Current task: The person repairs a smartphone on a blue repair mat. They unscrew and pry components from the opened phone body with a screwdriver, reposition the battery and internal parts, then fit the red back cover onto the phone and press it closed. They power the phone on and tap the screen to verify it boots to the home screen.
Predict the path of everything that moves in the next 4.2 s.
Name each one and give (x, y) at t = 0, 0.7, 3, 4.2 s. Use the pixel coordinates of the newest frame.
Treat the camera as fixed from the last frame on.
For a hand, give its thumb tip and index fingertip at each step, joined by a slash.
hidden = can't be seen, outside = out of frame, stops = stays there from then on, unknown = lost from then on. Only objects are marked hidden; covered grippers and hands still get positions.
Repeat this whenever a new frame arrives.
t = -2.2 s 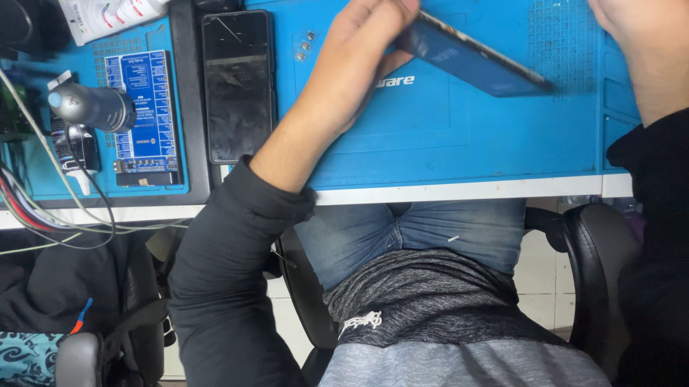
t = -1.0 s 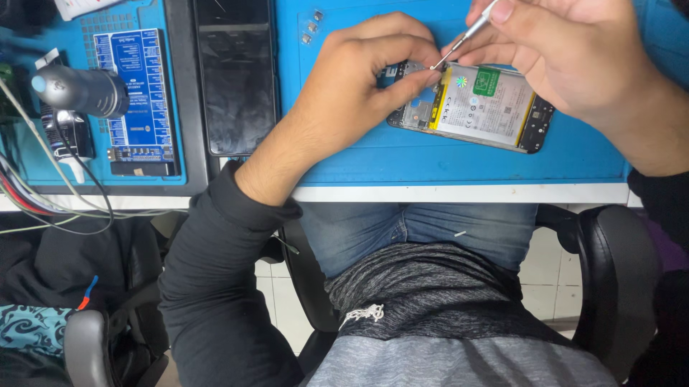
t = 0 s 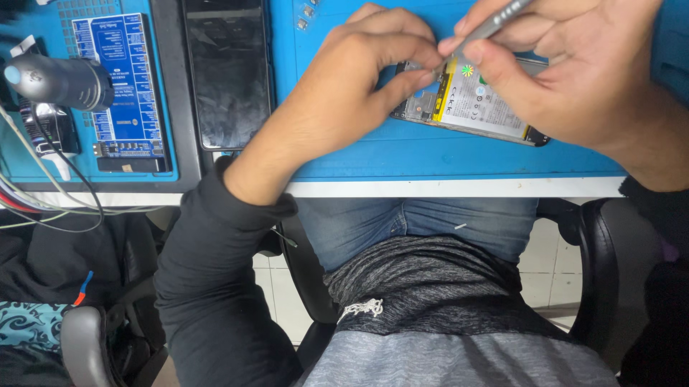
opened smartphone with exposed battery: (472, 99) (460, 90) (477, 93) (477, 93)
silver precision screwdriver with red cap: (493, 25) (446, 58) outside outside
left hand: (426, 83)/(436, 67) (372, 107)/(416, 105) outside outside
right hand: (474, 47)/(489, 2) (430, 89)/(459, 10) (515, 5)/(512, 18) outside

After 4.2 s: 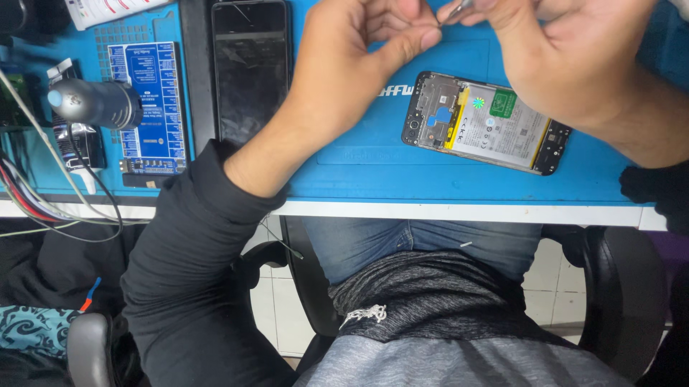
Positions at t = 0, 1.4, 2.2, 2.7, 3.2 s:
opened smartphone with exposed battery: (487, 124) (499, 137) (513, 149) stops
silver precision screwdriver with red cap: (459, 10) (453, 58) (454, 68) (455, 76) (473, 27)
left hand: (436, 35)/(427, 10) (411, 176)/(435, 80) unknown
right hand: (482, 20)/(482, 34) (461, 65)/(471, 35) (446, 92)/(455, 55) (440, 101)/(456, 44) (464, 73)/outside

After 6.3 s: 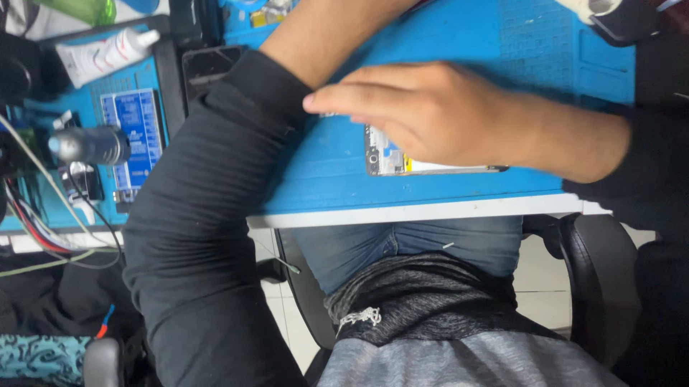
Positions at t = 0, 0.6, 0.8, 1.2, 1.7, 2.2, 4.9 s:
silver precision screwdriver with red cap: hidden (392, 41) (450, 13) (450, 39) (429, 47) (415, 56) (362, 134)
right hand: (366, 119)/(320, 104) (422, 44)/(416, 53) (493, 4)/(475, 26) (460, 69)/(457, 63) (439, 86)/(450, 50) (429, 101)/(453, 35) (374, 154)/(351, 109)

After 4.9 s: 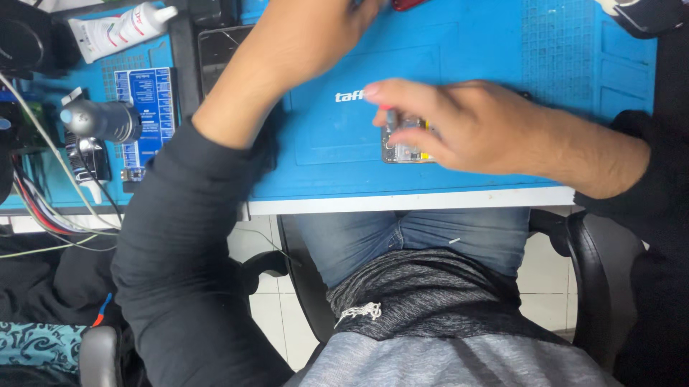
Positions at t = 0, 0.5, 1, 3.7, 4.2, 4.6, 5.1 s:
silver precision screwdriver with red cap: (389, 116) (465, 35) (474, 34) hidden hidden (388, 118) (431, 71)
right hand: (398, 139)/(382, 89) (487, 31)/(472, 37) (482, 37)/(474, 43) (378, 173)/(375, 142) (376, 155)/(379, 121) (388, 136)/(378, 82) (415, 94)/outside

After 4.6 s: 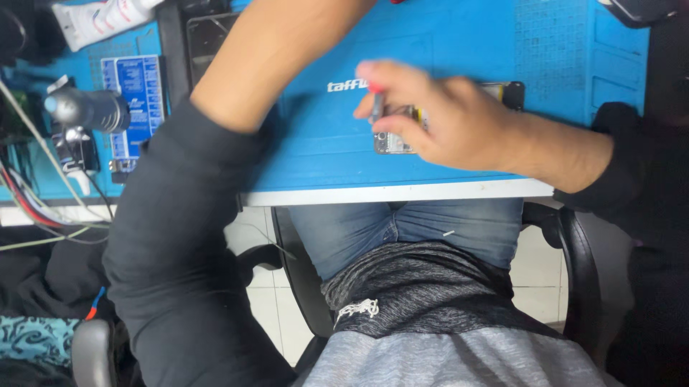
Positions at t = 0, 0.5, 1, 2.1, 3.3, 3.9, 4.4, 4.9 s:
opened smartphone with exposed battery: (447, 118) (447, 118) (447, 118) (448, 115) (445, 118) (445, 118) (452, 93) (463, 3)
silver precision screwdriver with red cap: (378, 104) (375, 74) (357, 77) (316, 107) (323, 126) (411, 49) (542, 14) (542, 14)
right hand: (379, 124)/(367, 67) (406, 80)/outside (403, 87)/outside (384, 129)/(374, 69) (384, 155)/(379, 101) (442, 67)/(434, 67) (489, 59)/(464, 39) (503, 14)/outside

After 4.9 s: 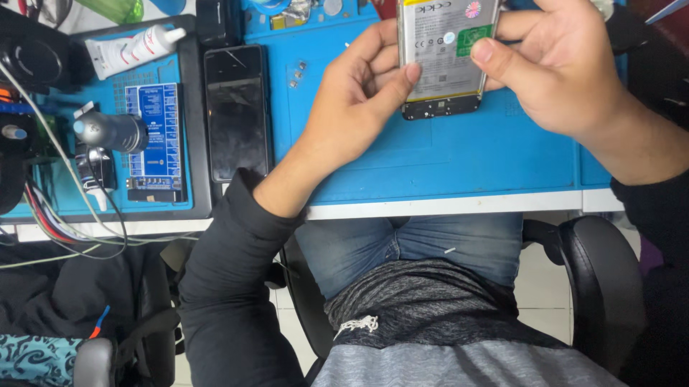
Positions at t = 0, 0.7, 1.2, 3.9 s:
opened smartphone with exposed battery: (447, 38) (437, 44) (453, 67) (333, 51)
red phone back cover: (385, 9) (385, 9) (385, 9) (488, 8)
left hand: (421, 71)/(424, 31) (421, 101)/(412, 41) (431, 99)/(431, 74) (294, 17)/(350, 1)
right hand: (482, 47)/outside (463, 86)/(466, 23) (473, 69)/(459, 23) outside

